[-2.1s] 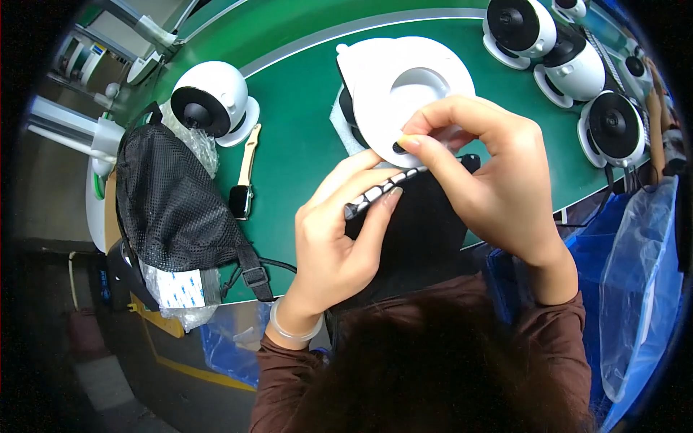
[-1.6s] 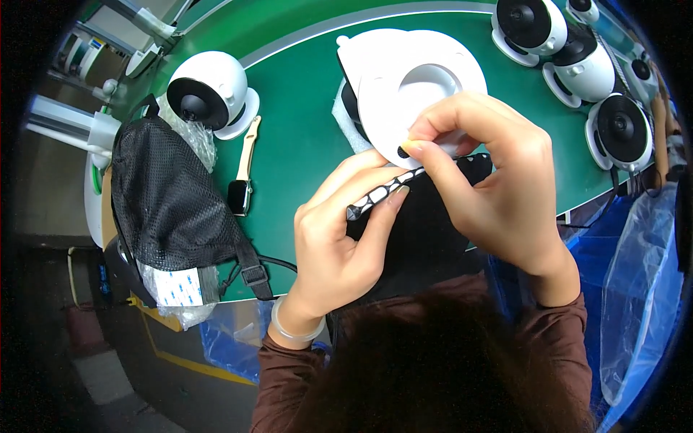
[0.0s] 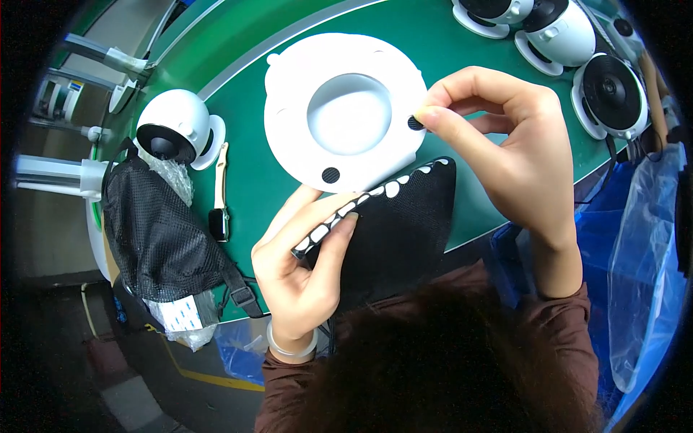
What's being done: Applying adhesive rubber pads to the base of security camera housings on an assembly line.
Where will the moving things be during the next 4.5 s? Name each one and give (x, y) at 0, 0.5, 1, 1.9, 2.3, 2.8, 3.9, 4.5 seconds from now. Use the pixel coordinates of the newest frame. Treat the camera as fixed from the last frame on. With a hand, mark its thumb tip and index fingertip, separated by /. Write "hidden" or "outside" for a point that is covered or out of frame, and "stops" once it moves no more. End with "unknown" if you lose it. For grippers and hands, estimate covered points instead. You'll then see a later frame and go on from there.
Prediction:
black sheet of adhesive pads: (390, 225) (388, 226) (370, 240) (354, 247) (371, 244) (377, 229) (370, 248) (336, 250)
white camera housing: (346, 110) (346, 112) (344, 112) (331, 114) (339, 109) (339, 106) (345, 108) (345, 108)
left hand: (345, 224)/(341, 192) (346, 223)/(342, 194) (322, 245)/(320, 220) (310, 237)/(312, 216) (330, 241)/(328, 220) (338, 223)/(336, 189) (322, 252)/(325, 229) (282, 244)/(274, 227)
right hand: (425, 115)/(429, 107) (423, 120)/(428, 114) (430, 112)/(429, 63) (419, 221)/(425, 204) (403, 60)/(410, 58) (403, 61)/(413, 60) (428, 101)/(416, 73) (416, 250)/(424, 251)

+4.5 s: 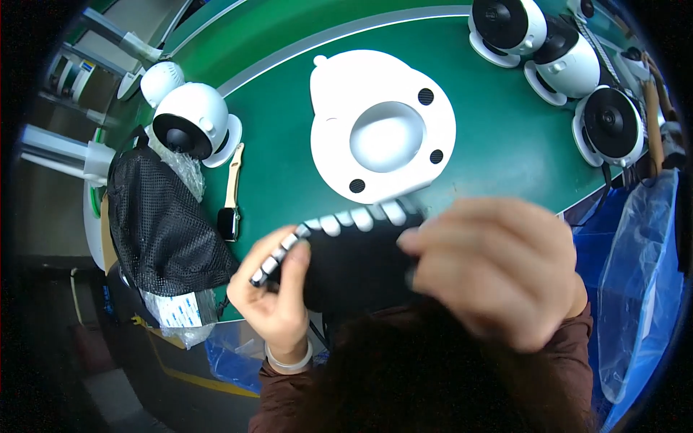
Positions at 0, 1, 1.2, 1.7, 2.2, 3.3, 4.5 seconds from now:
black sheet of adhesive pads: (352, 258) (390, 251) (389, 254) (345, 269) (348, 276) (349, 271) (415, 288)
white camera housing: (381, 127) (380, 118) (380, 121) (419, 43) outside outside outside
white camera housing: (161, 82) (161, 82) (161, 82) (161, 82) (161, 82) (258, 2) (381, 123)
left hand: (300, 248)/(294, 230) (357, 249)/(367, 225) (359, 250)/(366, 228) (317, 267)/(319, 250) (317, 285)/(322, 266) (315, 271)/(317, 254) (377, 277)/(352, 261)
right hand: (435, 259)/(444, 260) (377, 112)/(380, 99) (374, 113)/(388, 94) outside (358, 3)/outside (267, 10)/outside (446, 289)/(463, 256)

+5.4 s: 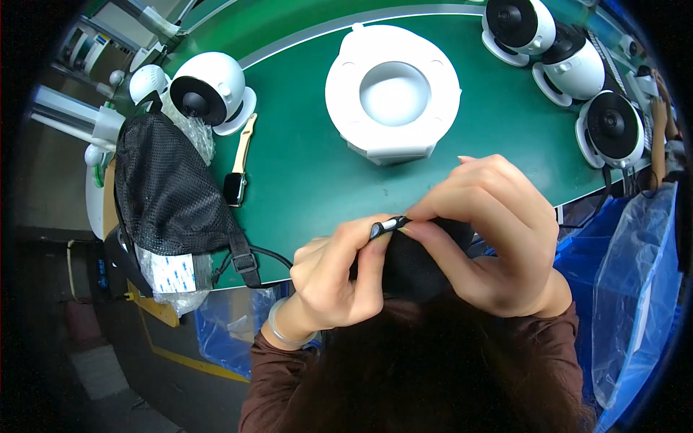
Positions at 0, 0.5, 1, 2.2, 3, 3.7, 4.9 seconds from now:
black sheet of adhesive pads: (417, 258) (387, 241) (407, 217) (400, 221) (394, 214) (413, 215) (398, 216)
left hand: (368, 231)/(380, 214) (352, 216)/(351, 205) (382, 178)/(387, 160) (356, 196)/(358, 184) (342, 200)/(338, 185) (373, 191)/(373, 172) (359, 202)/(349, 187)
right hand: (425, 221)/(432, 216) (416, 235)/(415, 231) (403, 127)/(402, 116) (416, 126)/(417, 113) (462, 183)/(464, 177) (455, 127)/(463, 123) (471, 193)/(470, 179)

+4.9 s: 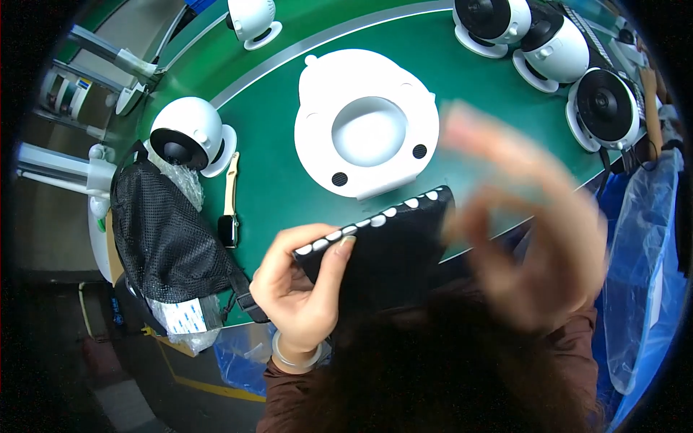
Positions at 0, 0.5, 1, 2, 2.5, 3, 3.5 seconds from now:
black sheet of adhesive pads: (384, 249) (390, 243) (391, 242) (389, 248) (361, 284) (376, 282) (363, 258)
left hand: (344, 240)/(331, 228) (356, 226)/(347, 208) (358, 225)/(349, 206) (347, 226)/(338, 205) (326, 286)/(303, 272) (357, 271)/(348, 262) (332, 237)/(323, 226)
right hand: (452, 225)/(449, 211) (421, 98)/(425, 93) (417, 95)/(426, 89) (387, 91)/(393, 101) (407, 261)/(404, 226) (413, 251)/(410, 242) (400, 210)/(396, 196)

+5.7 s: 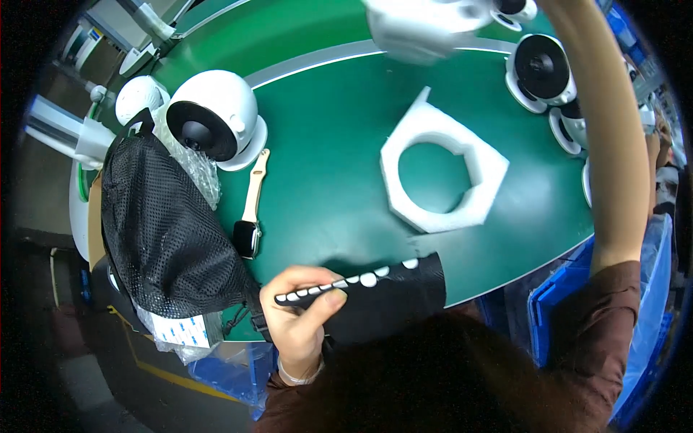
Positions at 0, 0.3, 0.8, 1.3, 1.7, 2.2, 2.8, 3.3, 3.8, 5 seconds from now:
black sheet of adhesive pads: (379, 298) (383, 309) (389, 302) (409, 351) (447, 390) (417, 378) (377, 306) (382, 305) (417, 310) (456, 306)
white camera housing: (422, 24) (288, 3) outside outside stops
white camera housing: (141, 100) (141, 100) (141, 100) (141, 100) (141, 100) (141, 100) (221, 40) (273, 22) (503, 192) (482, 178)
left hand: (339, 293)/(327, 279) (355, 315)/(347, 298) (357, 301)/(352, 286) (370, 331)/(365, 324) (420, 362)/(426, 372) (388, 348)/(401, 354) (361, 287)/(359, 283) (363, 288)/(361, 281) (395, 293)/(394, 290) (433, 286)/(443, 277)
right hand: outside (316, 21)/(315, 14) (406, 25)/(381, 25) (471, 336)/(481, 321) (492, 370)/(506, 358) (475, 339)/(486, 341) (260, 83)/(244, 74) (252, 33)/(278, 11) (490, 145)/(481, 153) (497, 244)/(502, 236)

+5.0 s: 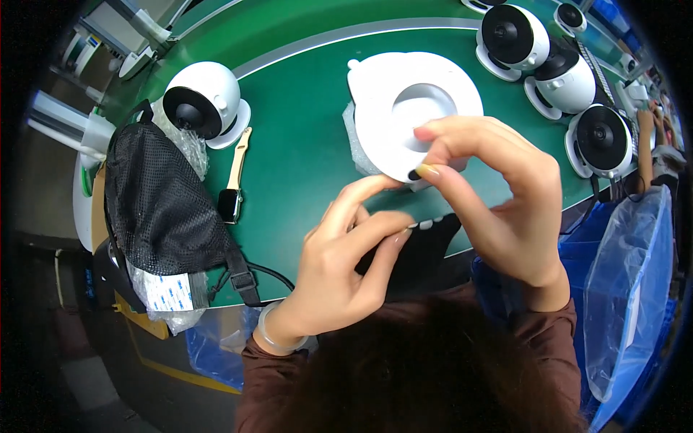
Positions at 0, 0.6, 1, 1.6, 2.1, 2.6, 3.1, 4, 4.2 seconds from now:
black sheet of adhesive pads: (417, 251) (418, 237) (420, 236) (414, 239) (410, 253) (407, 243) (417, 231) stops
round black rubber pad: (415, 174) (409, 172) (406, 171) (402, 170) (385, 177) stops
round black rubber pad: hidden hidden hidden hidden (429, 220) (481, 146) (464, 145) (460, 143) (466, 145)
left hand: (391, 231)/(399, 219) (402, 210)/(407, 199) (402, 208)/(407, 197) (395, 216)/(400, 202) (376, 243)/(383, 234) (374, 223)/(380, 212) (390, 215)/(394, 204) (395, 210)/(399, 201) (396, 213)/(400, 204)
right hand: (443, 177)/(444, 165) (428, 164)/(430, 155) unknown

